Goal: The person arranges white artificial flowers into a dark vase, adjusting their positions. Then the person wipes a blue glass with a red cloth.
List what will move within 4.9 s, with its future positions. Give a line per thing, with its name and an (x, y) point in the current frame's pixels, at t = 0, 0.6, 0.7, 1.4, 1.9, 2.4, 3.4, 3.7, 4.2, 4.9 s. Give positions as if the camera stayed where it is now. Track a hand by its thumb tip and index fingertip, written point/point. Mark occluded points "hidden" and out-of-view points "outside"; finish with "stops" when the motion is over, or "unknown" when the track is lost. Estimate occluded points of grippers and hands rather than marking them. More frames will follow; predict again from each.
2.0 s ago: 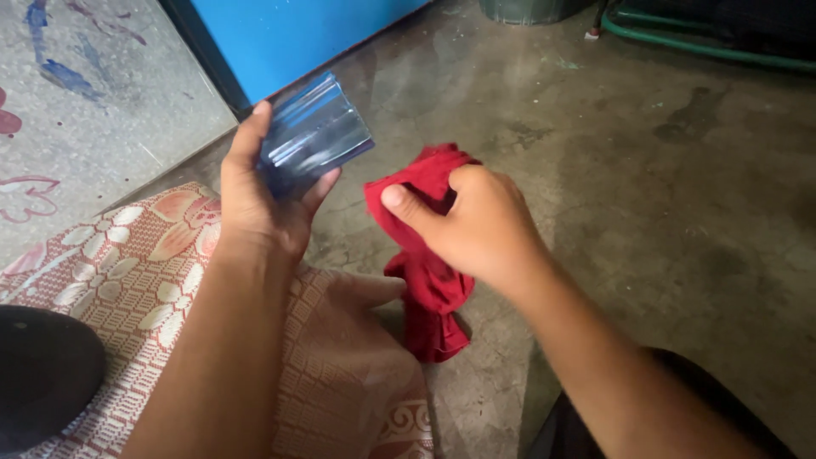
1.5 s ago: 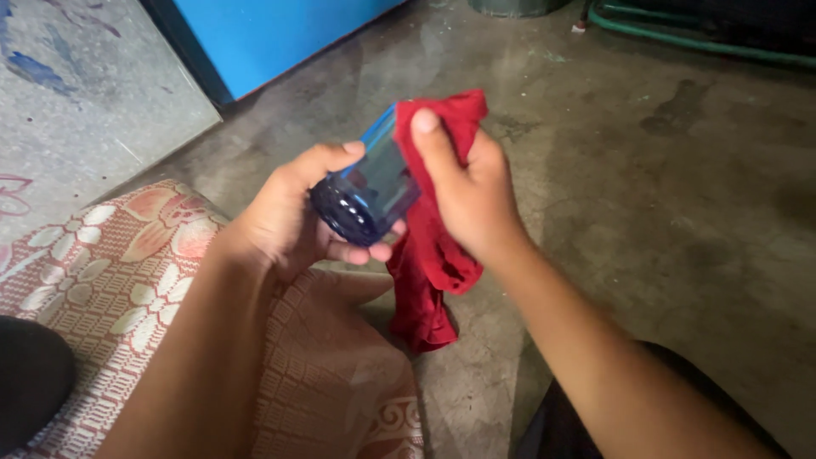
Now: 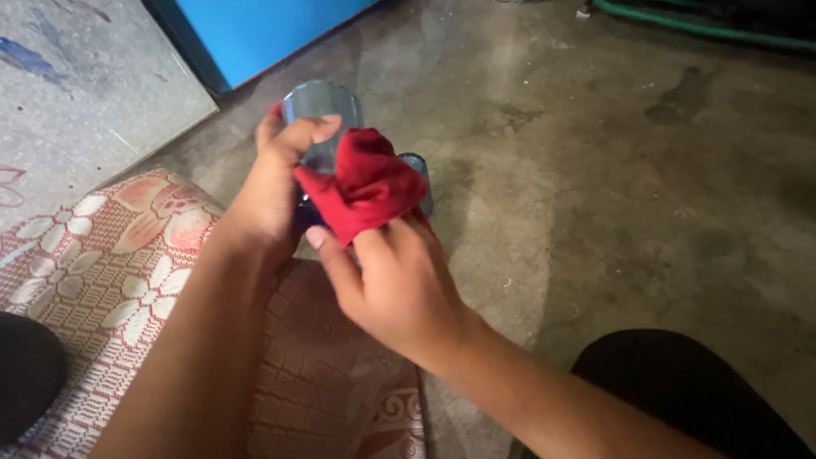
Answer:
blue drinking glass: (321, 147) (244, 132) (254, 137) (325, 161) (329, 158) (330, 143) (293, 138) (310, 143) (314, 167) (294, 126)
red cloth: (365, 189) (452, 200) (427, 207) (389, 202) (386, 207) (372, 204) (383, 217) (347, 216) (363, 234) (364, 227)
left hand: (325, 122)/(286, 102) (206, 84)/(259, 99) (219, 89)/(259, 99) (295, 110)/(327, 130) (301, 111)/(330, 129) (332, 115)/(326, 122) (260, 99)/(288, 112) (290, 106)/(306, 117) (323, 123)/(338, 150) (281, 99)/(253, 95)
right hand: (304, 234)/(323, 199) (457, 180)/(488, 119) (418, 178)/(459, 108) (370, 196)/(382, 165) (370, 187)/(382, 138) (368, 191)/(382, 153) (363, 180)/(363, 133) (336, 228)/(391, 131) (336, 214)/(360, 145) (341, 205)/(339, 166)

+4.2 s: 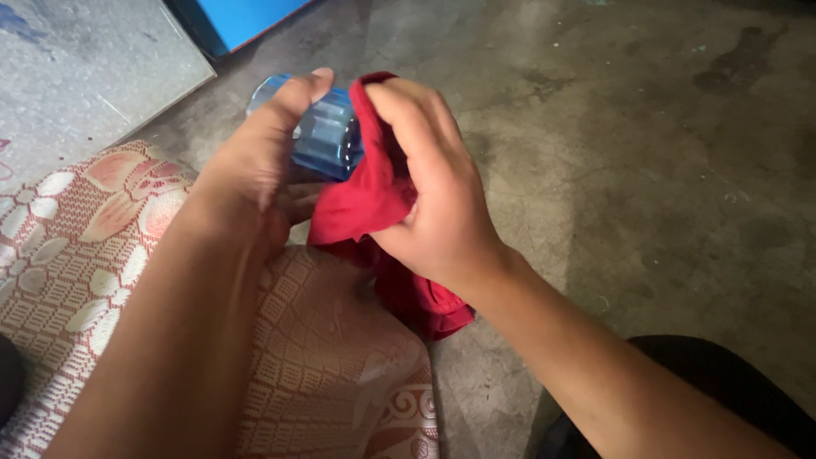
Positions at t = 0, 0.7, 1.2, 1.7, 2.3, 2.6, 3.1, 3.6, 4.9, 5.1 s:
blue drinking glass: (312, 128) (289, 73) (280, 91) (345, 155) (326, 124) (299, 150) (325, 146) (335, 160) (329, 182) (310, 150)
red cloth: (370, 210) (370, 202) (428, 178) (395, 179) (441, 165) (344, 193) (363, 235) (406, 251) (392, 278) (388, 262)
left hand: (323, 71)/(342, 108) (268, 32)/(239, 34) (246, 30)/(221, 49) (309, 26)/(344, 83) outside/(324, 58) (330, 57)/(276, 76) (348, 100)/(321, 91) (307, 83)/(335, 76) (312, 95)/(275, 53) (262, 48)/(247, 49)
right hand: (338, 185)/(369, 96) (344, 175)/(343, 126) (429, 136)/(412, 60) (407, 113)/(377, 84) (480, 56)/(438, 62) (321, 215)/(356, 48) (327, 222)/(370, 55) (405, 206)/(354, 198) (413, 230)/(329, 219) (363, 225)/(323, 213)

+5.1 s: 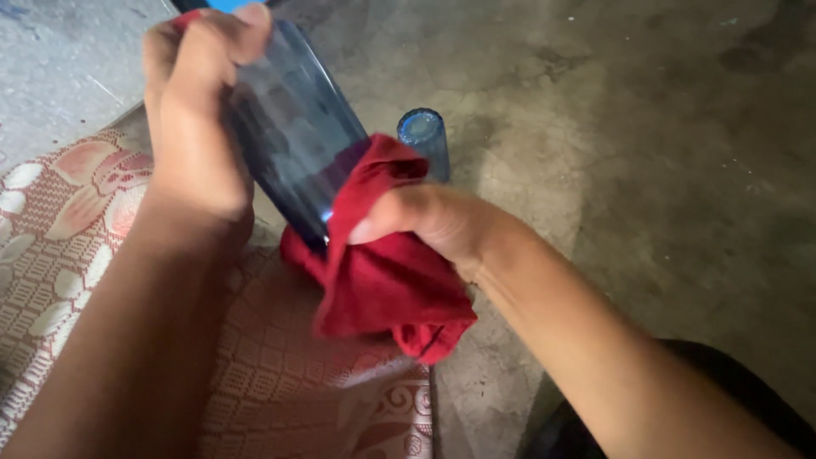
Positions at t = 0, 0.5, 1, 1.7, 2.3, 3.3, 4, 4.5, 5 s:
blue drinking glass: (300, 134) (296, 100) (354, 121) (318, 130) (310, 153) (284, 122) (344, 165) (344, 155) (343, 150)
red cloth: (385, 261) (372, 200) (415, 190) (361, 183) (366, 191) (361, 255) (403, 219) (373, 261) (404, 216)
left hand: (237, 15)/(226, 17) (215, 6)/(274, 56) (373, 125)/(397, 166) (351, 103)/(369, 132) (259, 23)/(347, 77) outside (328, 78)/(346, 126) (305, 66)/(309, 64) (307, 57)/(314, 130)
right hand: (355, 222)/(315, 204) (301, 202)/(369, 47) (424, 77)/(359, 103) (340, 172)/(380, 11) (356, 149)/(315, 69) (319, 153)/(303, 156) (338, 155)/(349, 89) (358, 165)/(328, 170) (378, 141)/(383, 86)

